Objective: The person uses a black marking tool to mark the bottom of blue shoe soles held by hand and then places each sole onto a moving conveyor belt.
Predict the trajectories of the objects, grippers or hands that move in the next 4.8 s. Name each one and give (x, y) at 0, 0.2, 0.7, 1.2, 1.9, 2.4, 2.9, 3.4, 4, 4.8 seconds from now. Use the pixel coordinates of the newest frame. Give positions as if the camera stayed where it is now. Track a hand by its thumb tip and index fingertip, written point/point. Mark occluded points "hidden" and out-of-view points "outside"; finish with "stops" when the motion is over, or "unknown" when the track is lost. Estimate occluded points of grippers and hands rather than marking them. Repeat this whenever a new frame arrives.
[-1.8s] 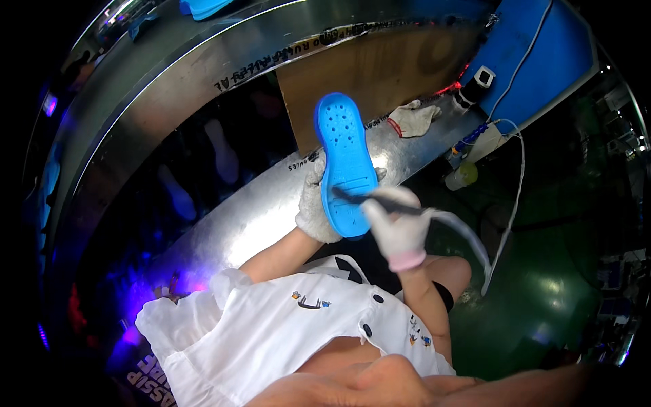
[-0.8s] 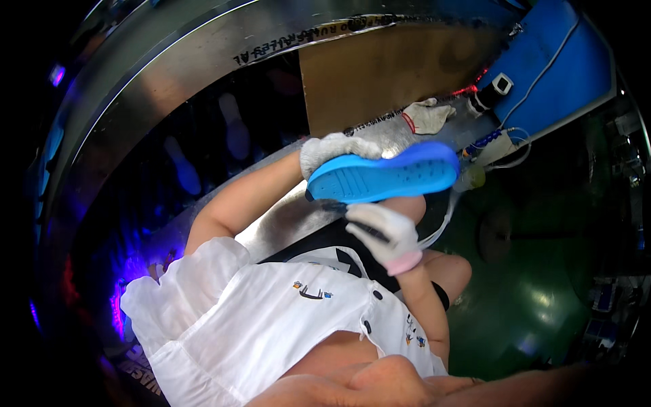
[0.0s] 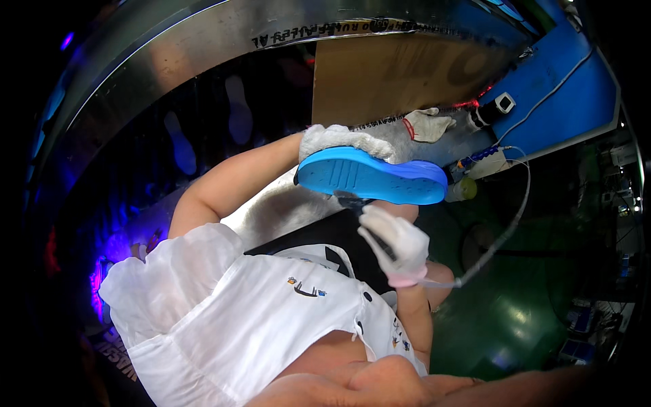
black brush-like marking tool with tube: (374, 229) (399, 226) (410, 224) (404, 234) (388, 230) (413, 210) (431, 203) (411, 188) (377, 215) (382, 216)
blue shoe sole: (371, 178) (369, 176) (359, 161) (306, 137) (65, 81) outside stops
blue shoe sole: hidden hidden hidden hidden hidden (135, 30) (341, 169) (359, 175) (376, 174) (378, 155)
left hand: (343, 187)/(381, 154) (328, 200)/(380, 150) (325, 138)/(361, 144) (271, 82)/(341, 111) (66, 93)/(57, 104) (142, 81)/(131, 69) (320, 194)/(321, 177) (332, 160)/(369, 181) (335, 159)/(381, 171) (339, 127)/(387, 152)
right hand: (365, 230)/(363, 217) (380, 219)/(385, 206) (395, 218)/(401, 207) (386, 236)/(398, 222) (371, 234)/(380, 218) (404, 209)/(410, 198) (433, 201)/(432, 196) (408, 184)/(408, 184) (363, 206)/(375, 200) (370, 212)/(381, 203)

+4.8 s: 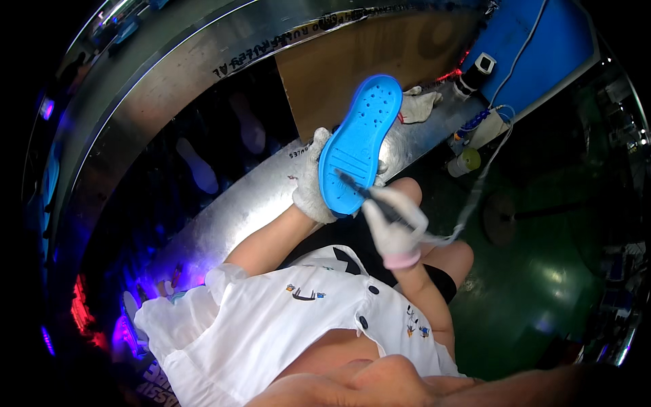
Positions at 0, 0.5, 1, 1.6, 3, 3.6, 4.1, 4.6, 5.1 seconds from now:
black brush-like marking tool with tube: (378, 203) (373, 212) (376, 234) (392, 220) (381, 199) (411, 185) (434, 184) (406, 181) (387, 180)
blue shoe sole: (358, 146) (371, 168) (372, 176) (351, 165) (52, 149) hidden hidden hidden hidden
blue shoe sole: hidden hidden hidden hidden (39, 240) (51, 112) (338, 168) (343, 165) (363, 167)
left hand: (318, 128)/(372, 141) (347, 126)/(370, 144) (341, 193)/(377, 135) (343, 142)/(360, 141) (59, 154)/(53, 145) (63, 132)/(58, 123) (336, 212)/(335, 201) (324, 157)/(364, 169) (330, 159)/(365, 157)
right hand: (366, 203)/(375, 192) (359, 219)/(360, 201) (366, 232)/(363, 219) (380, 218)/(379, 207) (375, 209)/(380, 192) (408, 188)/(410, 177) (430, 183)/(434, 176) (409, 175)/(408, 172) (369, 179)/(375, 171)

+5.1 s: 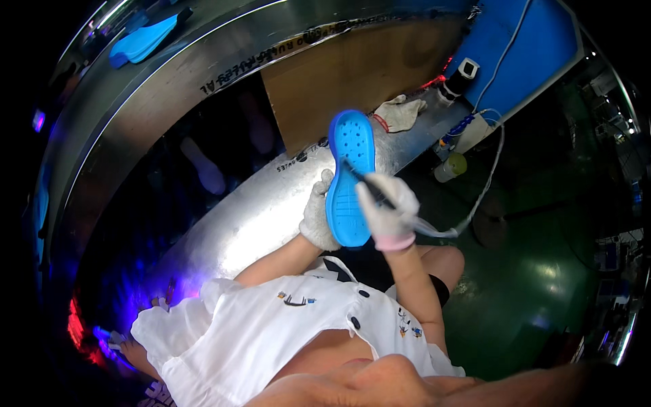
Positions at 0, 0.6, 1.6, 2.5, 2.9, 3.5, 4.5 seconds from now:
black brush-like marking tool with tube: (374, 191) (376, 206) (358, 237) (384, 223) (376, 237) (398, 231) (372, 209)
blue shoe sole: (351, 178) (339, 159) (359, 192) (344, 180) (338, 175) (268, 168) (51, 153)
left hand: (318, 171)/(352, 168) (304, 149)/(357, 154) (359, 164)/(368, 169) (322, 203)/(351, 157) (323, 179)/(350, 143) (246, 138)/(302, 140) (55, 142)/(52, 146)
right hand: (357, 191)/(363, 183) (355, 208)/(361, 195) (350, 237)/(349, 222) (365, 232)/(364, 217) (374, 230)/(372, 219) (379, 236)/(386, 220) (366, 213)/(368, 197)

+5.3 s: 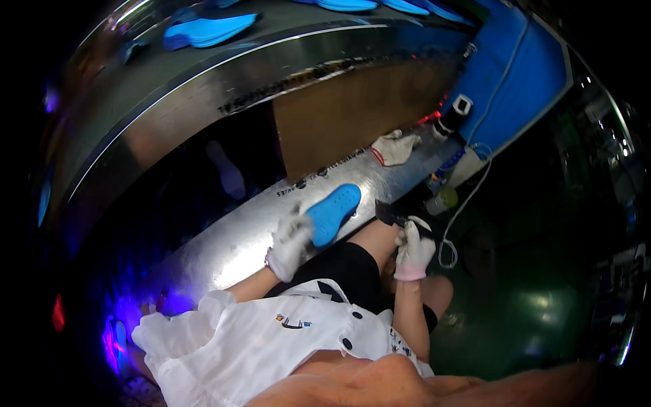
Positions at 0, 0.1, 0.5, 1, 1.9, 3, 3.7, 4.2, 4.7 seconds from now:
black brush-like marking tool with tube: (405, 222) (402, 222) (395, 207) (367, 237) (344, 260) (350, 267) (386, 246) (363, 251) (360, 283)
blue shoe sole: (331, 215) (330, 207) (356, 214) (355, 202) (353, 186) (356, 214) (347, 197) (358, 191) (214, 54)
left hand: (311, 234)/(314, 227) (293, 196)/(318, 205) (325, 202)/(365, 217) (311, 206)/(361, 211) (307, 176)/(360, 183) (338, 172)/(350, 187) (323, 153)/(332, 170) (325, 147)/(343, 165) (148, 98)/(235, 72)
right hand: (407, 223)/(408, 217) (406, 222)/(404, 217) (382, 205)/(386, 204) (359, 223)/(366, 215) (338, 248)/(343, 237) (352, 262)/(349, 251) (371, 250)/(376, 239) (347, 248)/(350, 237) (356, 290)/(359, 281)

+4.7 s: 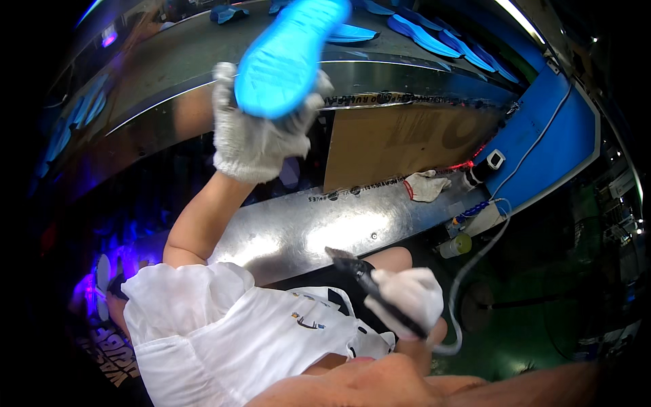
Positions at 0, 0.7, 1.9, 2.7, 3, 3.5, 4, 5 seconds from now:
black brush-like marking tool with tube: (376, 290) (391, 280) (390, 252) (425, 246) (411, 249) (378, 258) (381, 253) (366, 270)
blue shoe sole: (290, 53) (253, 31) (253, 31) (253, 31) (253, 31) (253, 31) (253, 31) hidden
blue shoe sole: hidden (96, 95) (101, 90) (353, 219) (357, 217) (366, 211) (376, 217) (385, 227)
left hand: (235, 70)/(316, 77) (390, 47)/(391, 23) (111, 93)/(104, 89) (323, 209)/(340, 213) (334, 208)/(367, 228) (345, 208)/(375, 222) (340, 211)/(382, 224) (368, 189)/(387, 217)
right hand: (370, 297)/(377, 287) (372, 280)/(384, 270) (378, 253)/(386, 242) (426, 246)/(428, 241) (415, 247)/(412, 245) (368, 250)/(376, 245) (374, 244)/(381, 240) (360, 271)/(363, 257)

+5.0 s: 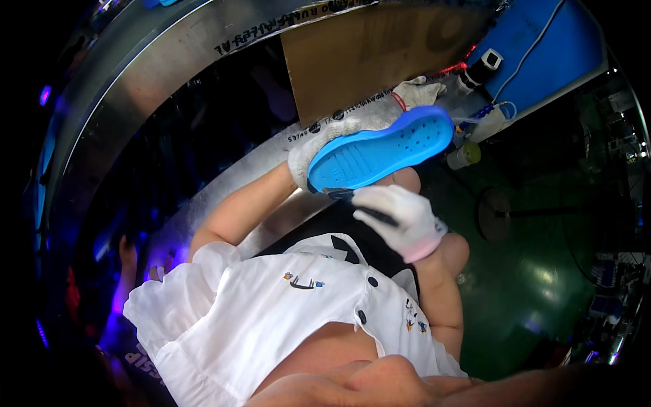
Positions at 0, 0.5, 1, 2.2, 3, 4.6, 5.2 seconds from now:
black brush-like marking tool with tube: (368, 210) (375, 218) (383, 217) (391, 201) (394, 287) (420, 174) (396, 164)
blue shoe sole: (380, 153) (380, 163) (373, 153) (363, 135) hidden hidden hidden
blue shoe sole: hidden hidden hidden hidden hidden (336, 143) (373, 151)
left hand: (350, 112)/(381, 138) (369, 123)/(377, 149) (356, 154)/(379, 130) (333, 87)/(365, 123) (57, 97)/(57, 97) (308, 138)/(347, 148) (329, 144)/(375, 145)
right hand: (362, 212)/(361, 195) (370, 213)/(369, 201) (383, 212)/(378, 199) (380, 205)/(381, 192) (380, 337)/(406, 389) (429, 172)/(425, 169) (386, 158)/(395, 151)

